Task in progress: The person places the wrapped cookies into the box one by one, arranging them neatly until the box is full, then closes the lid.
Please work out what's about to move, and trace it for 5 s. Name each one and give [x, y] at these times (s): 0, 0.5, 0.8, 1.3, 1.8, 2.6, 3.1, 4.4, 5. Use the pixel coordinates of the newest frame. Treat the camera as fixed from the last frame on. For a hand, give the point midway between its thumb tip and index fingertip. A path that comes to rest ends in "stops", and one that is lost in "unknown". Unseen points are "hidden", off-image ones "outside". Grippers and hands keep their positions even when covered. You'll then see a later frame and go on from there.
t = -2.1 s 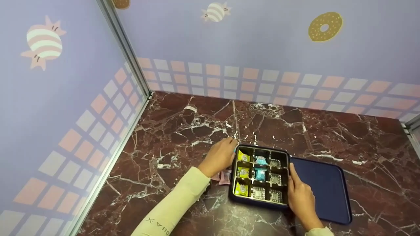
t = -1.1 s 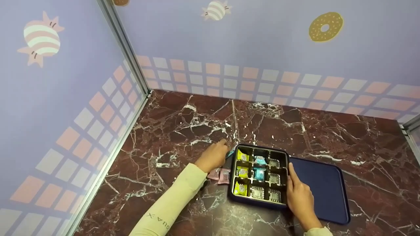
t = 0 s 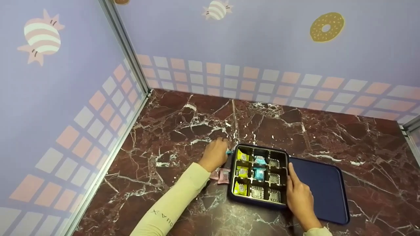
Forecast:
blue wrapped cookie: [228, 151] [229, 149] [231, 147] [236, 145] [243, 147] [256, 151] [261, 153] [270, 159] [275, 159]
left hand: [223, 147] [224, 145] [226, 141] [231, 141] [236, 142] [251, 145] [254, 148] [265, 154] [271, 154]

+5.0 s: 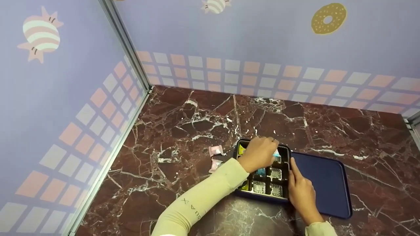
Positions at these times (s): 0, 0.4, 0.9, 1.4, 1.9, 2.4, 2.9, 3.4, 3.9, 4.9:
left hand: [272, 149] [275, 150] [275, 150] [277, 150] [277, 151] [274, 149] [274, 151] [269, 150] [261, 150] [253, 148]

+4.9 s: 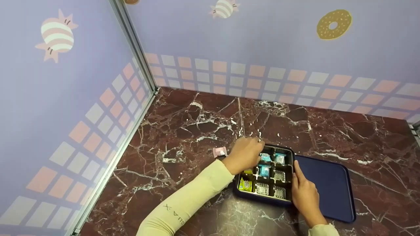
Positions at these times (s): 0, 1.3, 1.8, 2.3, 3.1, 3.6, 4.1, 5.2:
pink wrapped cookie: [220, 151] hidden hidden hidden [223, 151] [224, 151] [224, 151] [234, 151]
left hand: [257, 150] [237, 151] [228, 153] [223, 150] [217, 147] [217, 147] [218, 146] [228, 148]

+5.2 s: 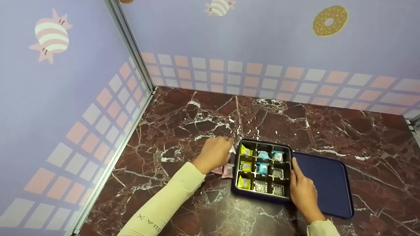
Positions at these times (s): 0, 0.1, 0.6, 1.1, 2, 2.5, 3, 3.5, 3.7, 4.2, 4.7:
pink wrapped cookie: [232, 149] [234, 150] [246, 152] [261, 159] [280, 168] [284, 169] [287, 171] [288, 172] [285, 172] [279, 172] [279, 172]
left hand: [226, 146] [229, 147] [240, 148] [255, 153] [273, 161] [279, 163] [283, 165] [284, 165] [283, 164] [282, 153] [286, 152]

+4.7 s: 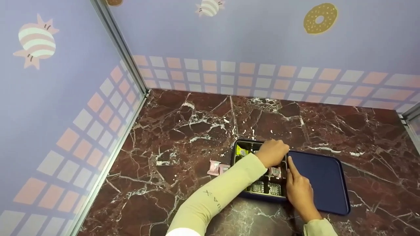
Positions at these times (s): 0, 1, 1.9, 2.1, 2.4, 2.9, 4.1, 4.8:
blue wrapped cookie: hidden hidden [271, 166] [268, 170] [261, 177] [256, 186] stops
left hand: [281, 151] [276, 158] [267, 163] [265, 166] [259, 173] [253, 184] [256, 179] [237, 168]

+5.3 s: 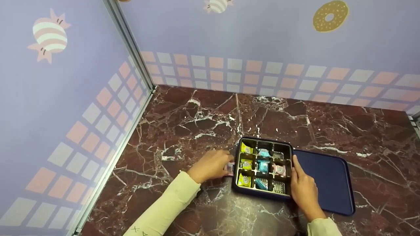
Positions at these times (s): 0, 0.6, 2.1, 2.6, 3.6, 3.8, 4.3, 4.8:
pink wrapped cookie: [229, 168] [229, 169] [230, 158] [234, 155] [246, 158] [249, 158] [256, 159] [263, 159]
left hand: [228, 165] [227, 167] [229, 153] [233, 150] [243, 153] [246, 153] [255, 154] [261, 153]

